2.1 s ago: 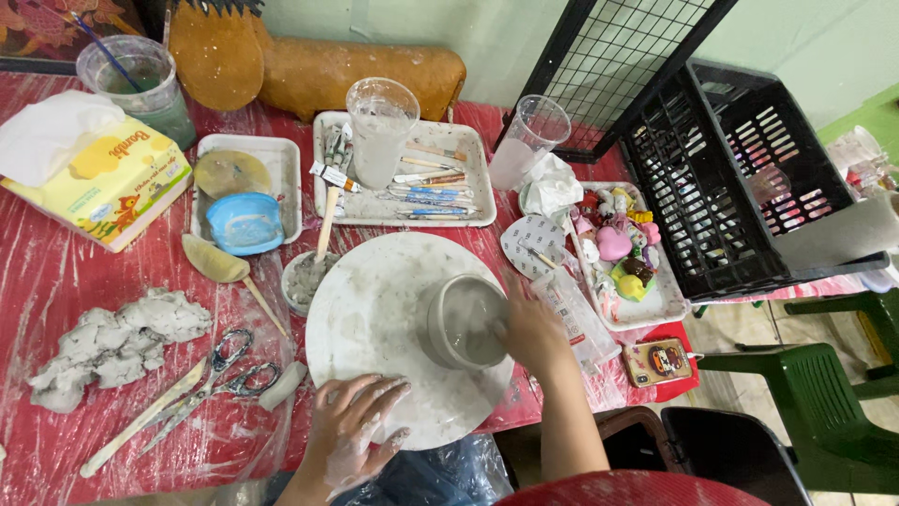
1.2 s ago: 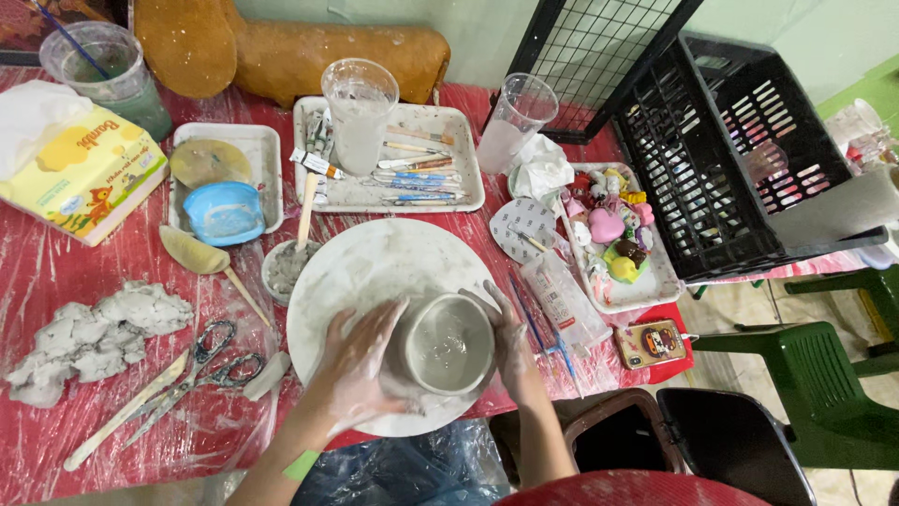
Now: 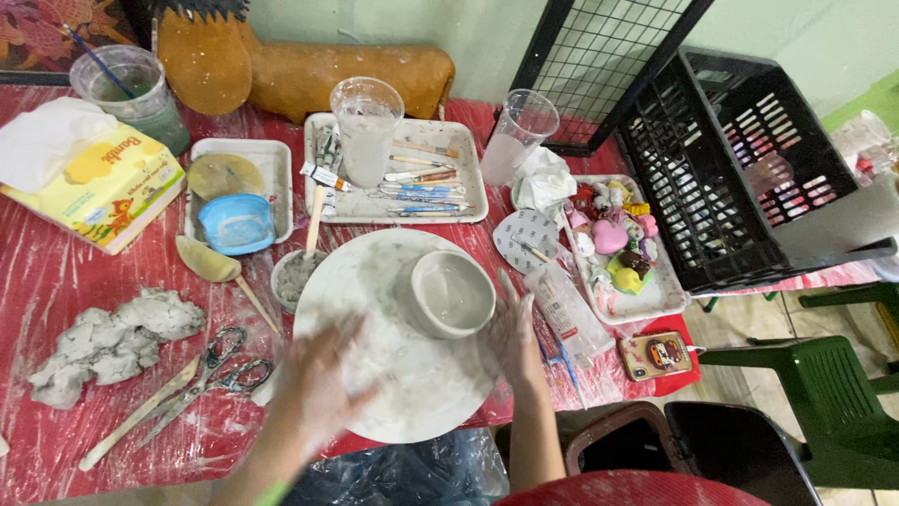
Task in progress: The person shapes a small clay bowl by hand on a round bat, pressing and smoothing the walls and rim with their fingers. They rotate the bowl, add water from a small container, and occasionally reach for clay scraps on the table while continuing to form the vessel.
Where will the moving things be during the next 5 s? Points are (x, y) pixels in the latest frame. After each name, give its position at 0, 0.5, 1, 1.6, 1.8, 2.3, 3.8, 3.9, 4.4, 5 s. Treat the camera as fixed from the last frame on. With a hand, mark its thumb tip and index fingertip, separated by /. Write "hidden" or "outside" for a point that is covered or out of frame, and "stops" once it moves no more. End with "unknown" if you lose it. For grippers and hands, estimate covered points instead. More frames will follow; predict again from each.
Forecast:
small gray clay bowl: (451, 294) (399, 276) (374, 302) (398, 332) (416, 338) (422, 345) (409, 346) stops
round white clay-smeared turntable: (399, 335) (405, 337) (412, 328) (412, 310) (411, 309) (404, 316) stops
left hand: (390, 388)/(362, 319) (425, 459)/(383, 374) (413, 446)/(349, 378) (391, 408)/(343, 349) (414, 435)/(378, 384) (359, 368)/(345, 319) (340, 365)/(329, 307) (340, 365)/(330, 307) (343, 367)/(330, 309) (402, 398)/(359, 293)
right hand: (529, 296)/(496, 274) (480, 284)/(457, 265) (462, 316)/(434, 290) (484, 344)/(455, 315) (507, 361)/(472, 333) (510, 354)/(479, 325) (445, 376)/(432, 371) (450, 375)/(430, 370) (470, 359)/(429, 343) (478, 379)/(471, 333)

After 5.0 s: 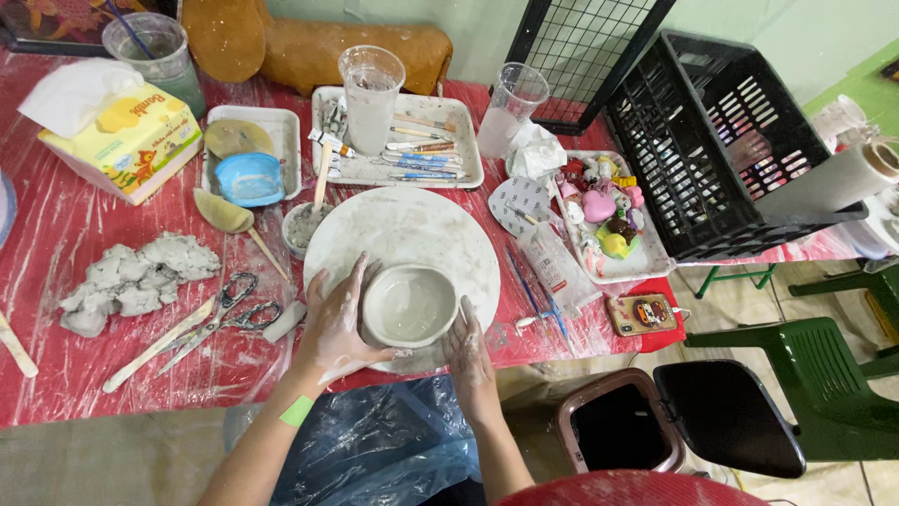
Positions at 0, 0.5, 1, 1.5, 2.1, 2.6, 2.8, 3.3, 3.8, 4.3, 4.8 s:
small gray clay bowl: (409, 306) (436, 300) (451, 286) (453, 277) (453, 281) (457, 279) (459, 274) (459, 274) (455, 297) (436, 323) (394, 308)
left hand: (403, 355)/(362, 253) (381, 355)/(359, 255) (414, 352)/(362, 289) (399, 307)/(373, 263) (406, 228)/(429, 205) (384, 242)/(410, 215) (380, 245)/(409, 219) (403, 250)/(415, 218) (391, 283)/(407, 242) (364, 354)/(338, 267) (360, 365)/(341, 304)
right hand: (475, 335)/(468, 298) (502, 300)/(480, 274) (520, 318)/(494, 293) (524, 330)/(525, 296) (473, 265)/(478, 226) (471, 267)/(470, 221) (490, 245)/(484, 209) (483, 234)/(479, 206) (538, 266)/(496, 249) (535, 322)/(513, 283) (481, 295)/(464, 251)

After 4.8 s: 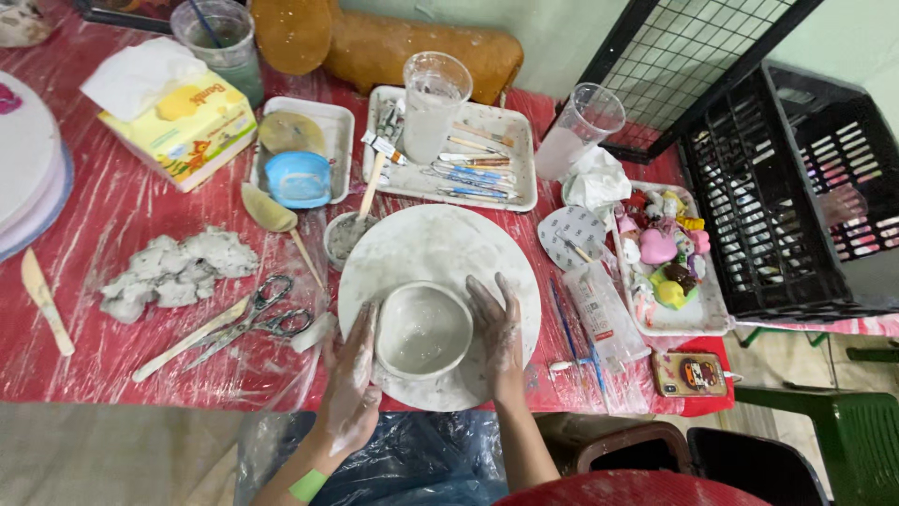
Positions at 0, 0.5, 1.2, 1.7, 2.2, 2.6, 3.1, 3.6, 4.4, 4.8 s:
small gray clay bowl: (423, 330) (417, 321) (431, 335) (440, 340) (473, 325) (482, 320) (481, 261) stops
lump of gray clay scraps: (178, 270) (178, 270) (178, 270) (178, 270) (178, 270) (178, 270) (178, 270) (178, 270) (227, 266) (205, 275)
left hand: (379, 384)/(369, 314) (402, 403)/(368, 333) (411, 413)/(362, 328) (388, 374)/(360, 298) (403, 378)/(389, 309) (424, 397)/(396, 324) (417, 417)/(412, 351) (189, 278)/(147, 242) (201, 287)/(184, 277) (162, 299)/(155, 286)
right hand: (515, 329)/(503, 275) (511, 324)/(492, 277) (519, 307)/(474, 278) (534, 328)/(495, 284) (561, 350)/(537, 309) (543, 374)/(543, 327) (580, 319)/(577, 291) (322, 279)/(292, 246) (271, 229)/(260, 220) (219, 225)/(214, 205)

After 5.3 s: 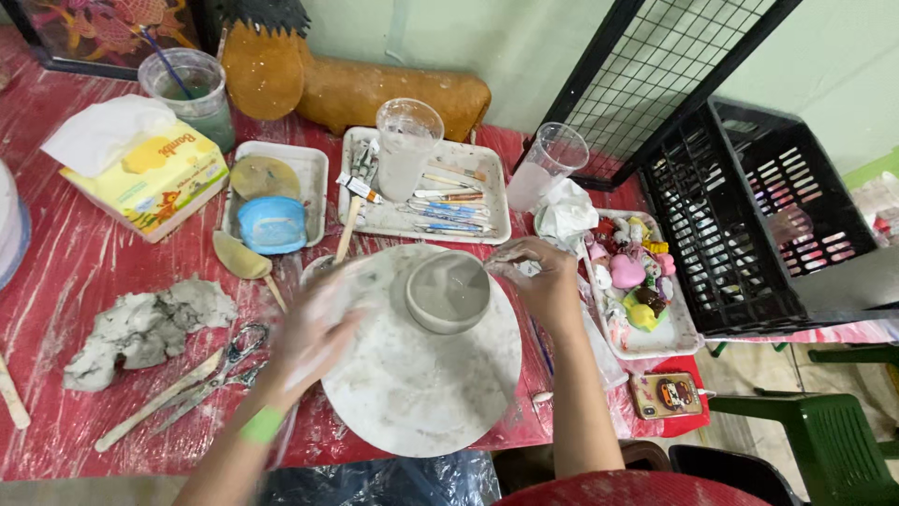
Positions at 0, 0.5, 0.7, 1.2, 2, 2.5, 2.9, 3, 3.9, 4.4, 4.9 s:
left hand: (358, 297)/(359, 261) (405, 220)/(429, 219) (423, 225)/(450, 234) (415, 329)/(428, 302) (335, 340)/(339, 323) (361, 342)/(363, 325) (364, 345)/(367, 332) (361, 347)/(370, 328) (376, 333)/(373, 297) stops
right hand: (491, 268)/(494, 258) (455, 274)/(467, 243) (464, 270)/(479, 241) (434, 316)/(451, 269) (377, 345)/(375, 313) (427, 331)/(427, 319) (481, 283)/(488, 259) (470, 285)/(469, 266) (440, 284)/(432, 252) (442, 296)/(437, 241) (449, 285)/(450, 240)

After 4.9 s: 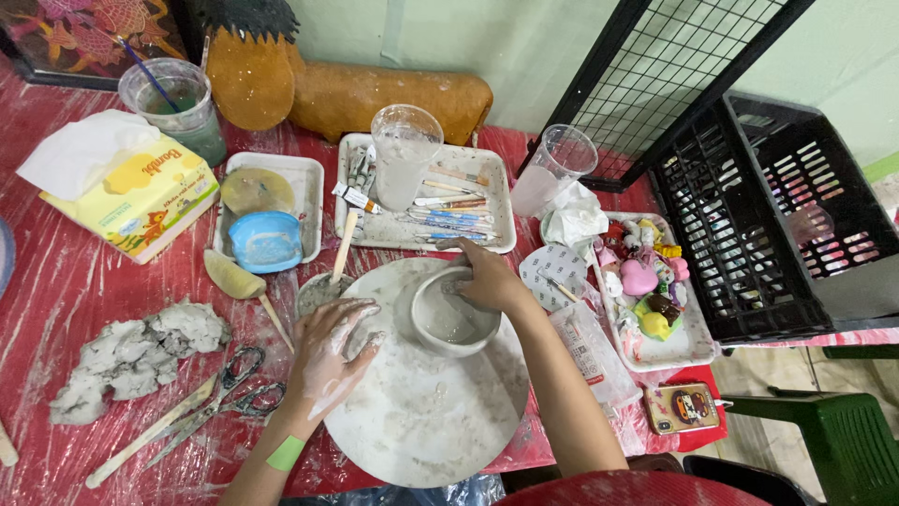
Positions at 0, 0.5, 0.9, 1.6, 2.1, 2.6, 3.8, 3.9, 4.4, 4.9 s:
small gray clay bowl: (455, 311) (452, 314) (452, 314) (452, 314) (452, 314) (452, 314) (453, 320) (452, 318) (462, 317) (492, 305)
lump of gray clay scraps: (138, 356) (138, 356) (138, 356) (153, 350) (176, 341) (141, 357) (141, 357) (141, 357) (141, 357) (168, 347)
left hand: (378, 345)/(374, 309) (372, 342)/(373, 313) (137, 409)/(104, 375) (157, 385)/(123, 354) (198, 360)/(170, 330) (169, 375)/(71, 336) (453, 367)/(412, 281) (453, 365)/(409, 282) (404, 353)/(368, 282) (176, 389)/(119, 357)
right hand: (453, 292)/(454, 246) (443, 300)/(445, 270) (390, 315)/(372, 290) (354, 319)/(352, 295) (234, 312)/(197, 287) (232, 353)/(199, 316) (469, 286)/(461, 256) (448, 308)/(445, 263) (466, 299)/(463, 242) (225, 300)/(203, 293)

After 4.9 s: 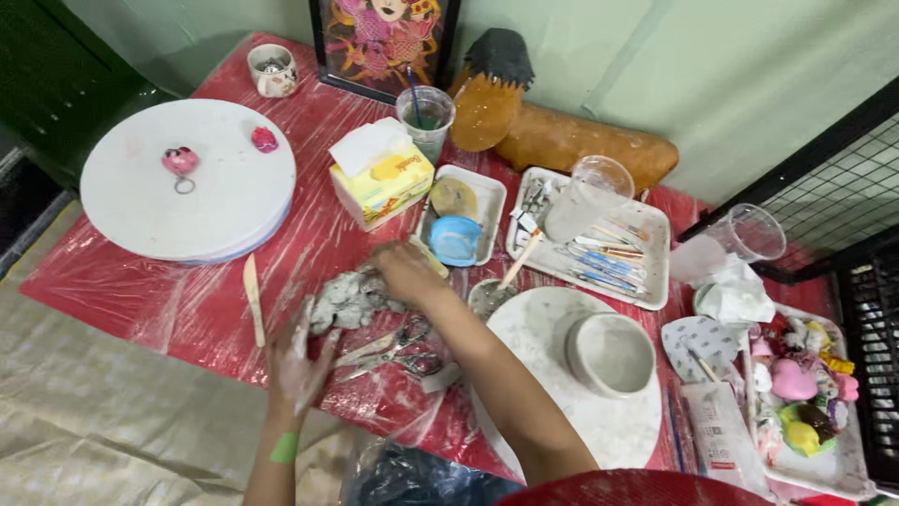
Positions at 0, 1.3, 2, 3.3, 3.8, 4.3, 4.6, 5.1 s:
small gray clay bowl: (611, 356) (582, 362) (572, 360) (589, 356) (606, 351) stops
lump of gray clay scraps: (350, 298) (326, 302) (326, 302) (326, 302) (326, 302) (349, 301) stops
left hand: (334, 332)/(308, 294) (536, 352)/(545, 313) (541, 327)/(551, 298) (551, 330)/(558, 300) (397, 314)/(394, 276) (341, 318)/(323, 295) (337, 324)/(321, 298) (469, 329)/(471, 299)
right hand: (384, 274)/(369, 264) (586, 345)/(597, 302) (564, 348)/(586, 292) (588, 357)/(619, 289) (560, 330)/(581, 280) (384, 281)/(367, 263) (374, 283)/(365, 269) (603, 331)/(610, 315)

